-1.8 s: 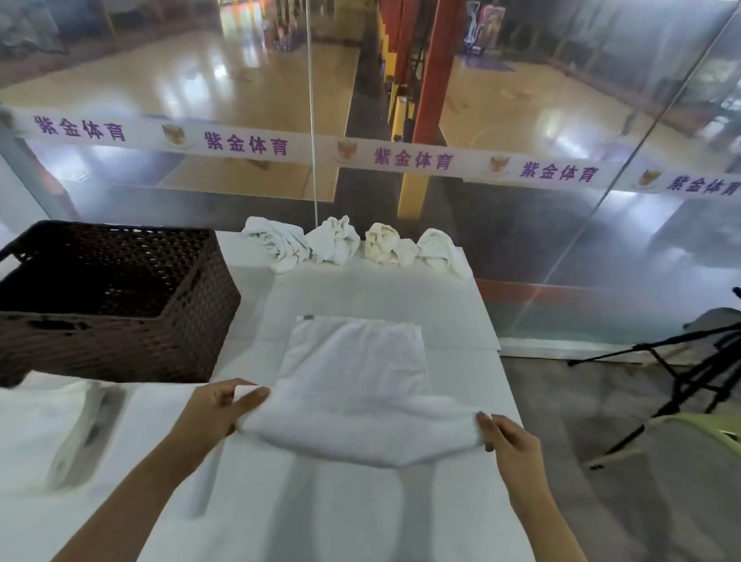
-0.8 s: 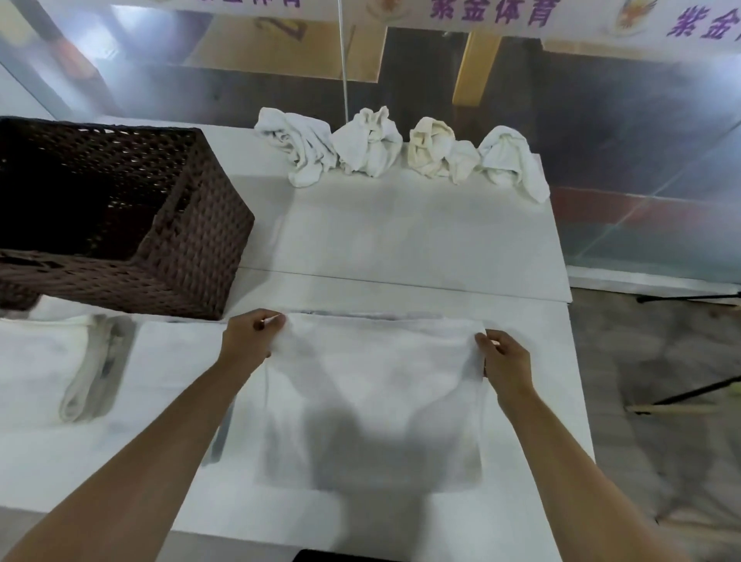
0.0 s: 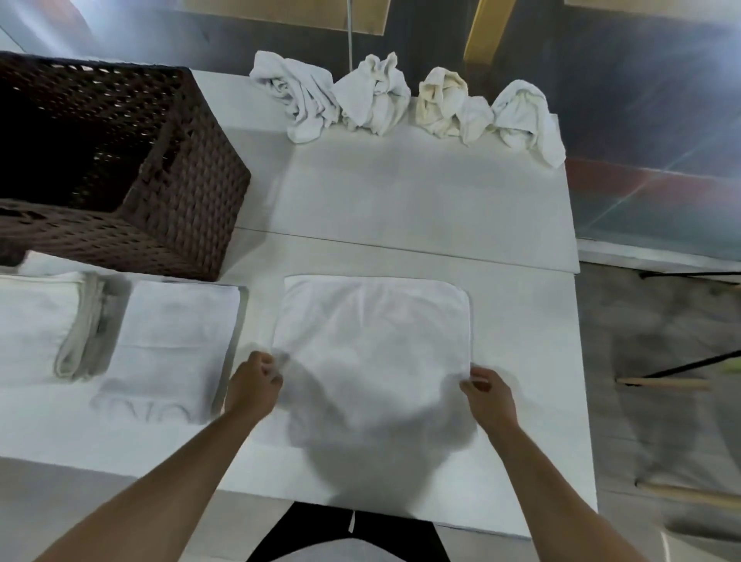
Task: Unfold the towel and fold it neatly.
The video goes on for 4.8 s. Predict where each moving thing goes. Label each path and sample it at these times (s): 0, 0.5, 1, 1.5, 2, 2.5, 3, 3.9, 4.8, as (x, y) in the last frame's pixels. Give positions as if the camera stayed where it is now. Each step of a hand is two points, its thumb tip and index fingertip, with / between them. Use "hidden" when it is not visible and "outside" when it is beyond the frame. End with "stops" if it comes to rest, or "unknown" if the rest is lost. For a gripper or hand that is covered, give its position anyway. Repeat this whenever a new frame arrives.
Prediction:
white towel: (373, 362) (361, 391) (360, 469) (347, 488) (349, 439) (351, 433) (356, 431) (329, 492) (337, 459)
left hand: (279, 380)/(270, 366) (251, 448)/(244, 459) (240, 540)/(232, 543) (214, 484)/(220, 477) (266, 399)/(258, 383) (356, 488)/(366, 455) (339, 455)/(343, 420) (304, 494)/(312, 488) (300, 449)/(288, 431)
right hand: (461, 385)/(465, 375) (466, 468)/(466, 466) (475, 550)/(479, 540) (498, 482)/(493, 469) (448, 392)/(462, 380) (403, 428)/(404, 404) (374, 493)/(371, 472) (395, 528)/(368, 504) (370, 437)/(391, 435)

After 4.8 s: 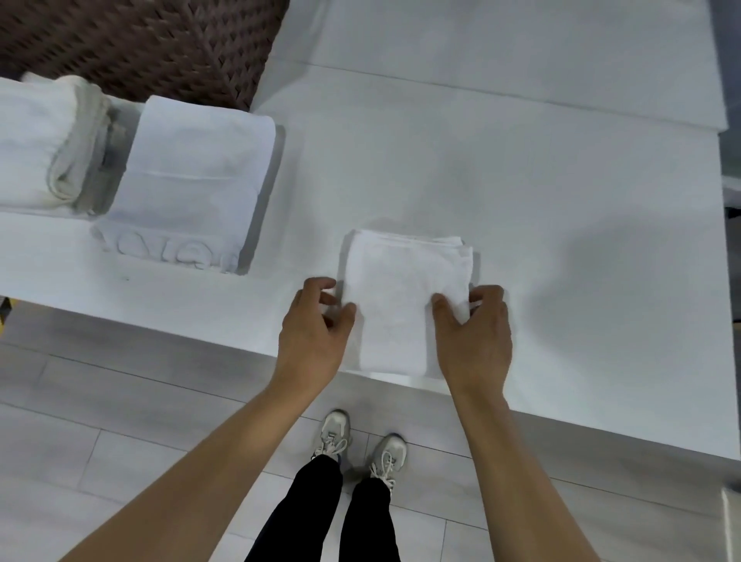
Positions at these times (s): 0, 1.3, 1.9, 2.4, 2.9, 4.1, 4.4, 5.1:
white towel: (405, 304) (264, 252) (243, 205) (236, 199) (211, 190) stops
white towel with printed label: outside outside outside outside outside outside outside (667, 35)
left hand: (351, 302)/(335, 282) (102, 225)/(92, 193) (111, 200)/(126, 149) (127, 159)/(143, 137) (261, 83)/(280, 51) (610, 59)/(592, 26) (611, 56)/(589, 25) (613, 78)/(645, 3)
right hand: (442, 295)/(467, 298) (245, 229)/(251, 216) (214, 188)/(237, 137) (209, 163)/(218, 119) (359, 98)/(375, 41) outside outside (632, 112)/(623, 99)

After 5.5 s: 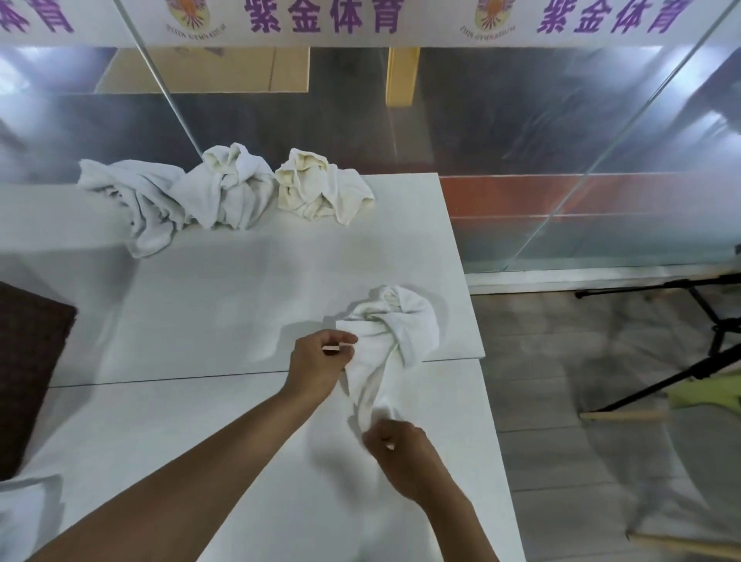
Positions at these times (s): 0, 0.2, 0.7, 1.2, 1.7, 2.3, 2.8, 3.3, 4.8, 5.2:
white towel with printed label: (388, 338) (341, 400) outside outside outside outside outside outside outside outside
left hand: (350, 349)/(356, 343) (308, 394)/(333, 390) outside outside outside unknown
right hand: (365, 430)/(374, 452) (370, 427)/(379, 449) (202, 555)/(230, 536) unknown

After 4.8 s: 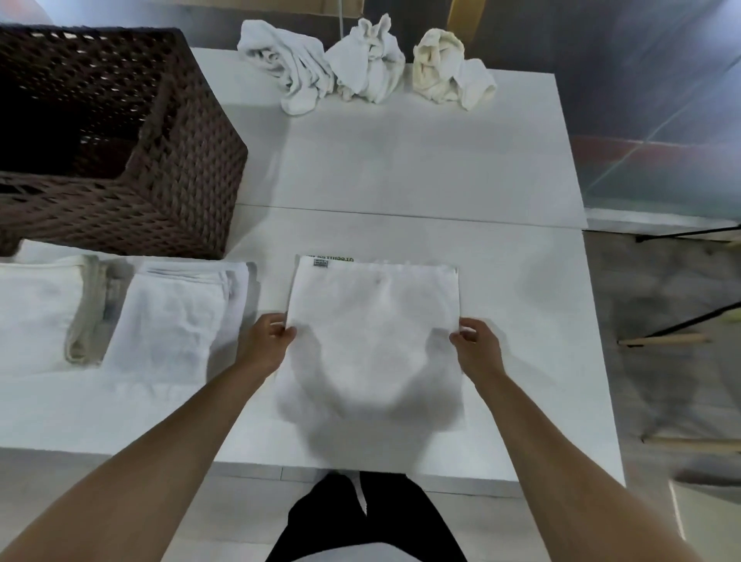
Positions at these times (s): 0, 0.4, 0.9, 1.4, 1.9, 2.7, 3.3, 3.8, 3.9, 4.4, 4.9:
white towel with printed label: (373, 342) (368, 354) (368, 400) (378, 443) (379, 398) (384, 387) (388, 401) (385, 410) (383, 418) (373, 441) (376, 428)
left hand: (295, 330)/(287, 322) (275, 413)/(273, 408) (268, 466)/(260, 475) (270, 496)/(278, 490) (283, 372)/(281, 367) (382, 452)/(390, 416) (367, 447)/(367, 418) (355, 486)/(359, 454) (357, 476)/(355, 456) (327, 411)/(323, 442) (340, 425)/(334, 415)
right hand: (453, 337)/(457, 325) (454, 433)/(452, 444) (448, 486)/(448, 490) (489, 480)/(493, 480) (483, 367)/(481, 357) (426, 410)/(428, 384) (396, 477)/(391, 453) (402, 460)/(397, 447) (409, 458)/(402, 466) (406, 476)/(403, 474) (414, 415)/(409, 426)

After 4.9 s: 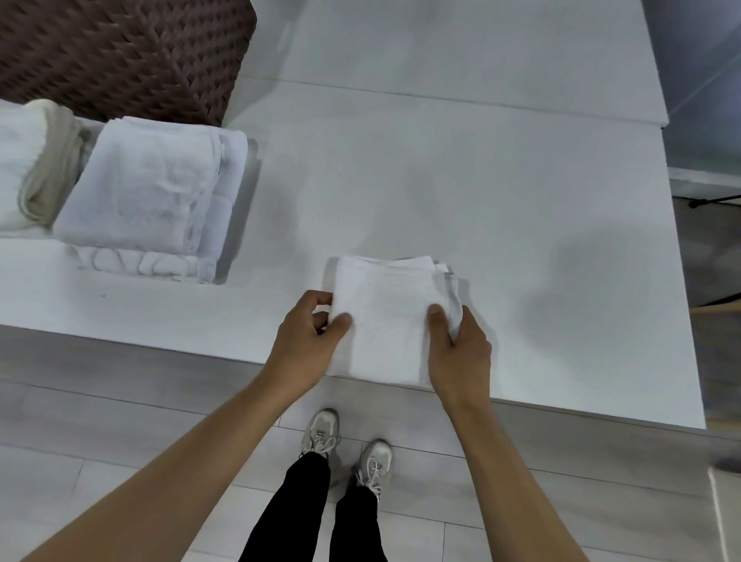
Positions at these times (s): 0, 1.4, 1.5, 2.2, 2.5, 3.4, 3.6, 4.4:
white towel with printed label: (391, 321) (101, 362) outside outside outside outside outside outside
left hand: (346, 314)/(340, 304) (111, 357)/(114, 350) (37, 349)/(42, 344) outside outside outside outside outside
right hand: (441, 307)/(433, 322) (254, 318)/(258, 306) (182, 296)/(189, 283) outside outside outside outside outside

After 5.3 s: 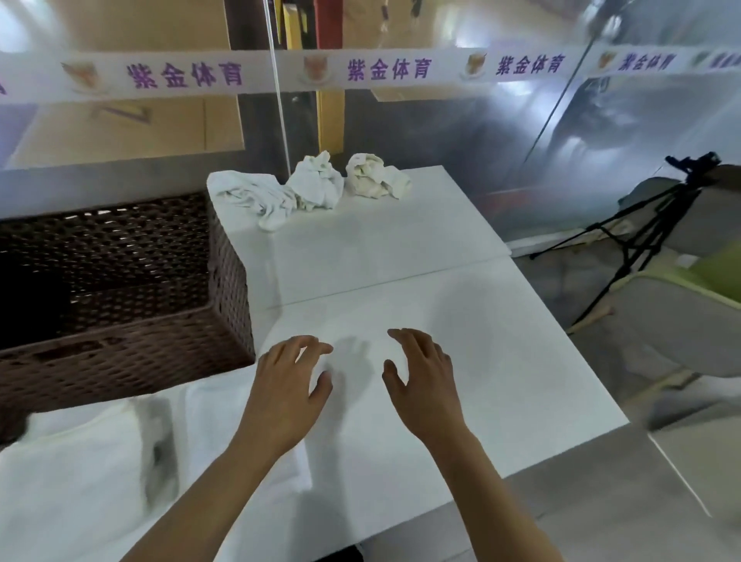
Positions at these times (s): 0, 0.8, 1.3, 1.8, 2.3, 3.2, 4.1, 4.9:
cream towel: (375, 176) (375, 176) (375, 176) (386, 200) (413, 265) (444, 217) (430, 189) (454, 181)
left hand: (322, 374)/(326, 352) (375, 257)/(374, 248) (386, 273)/(369, 253) (386, 271)/(371, 252) (416, 261)/(409, 239) (515, 137)/(499, 126) (348, 48)/(331, 64) (384, 169)/(387, 158)
right hand: (391, 365)/(392, 334) (407, 227)/(403, 215) (386, 202)/(378, 187) (393, 222)/(388, 217) (431, 245)/(427, 234) (571, 72)/(555, 69) outside (591, 156)/(589, 145)

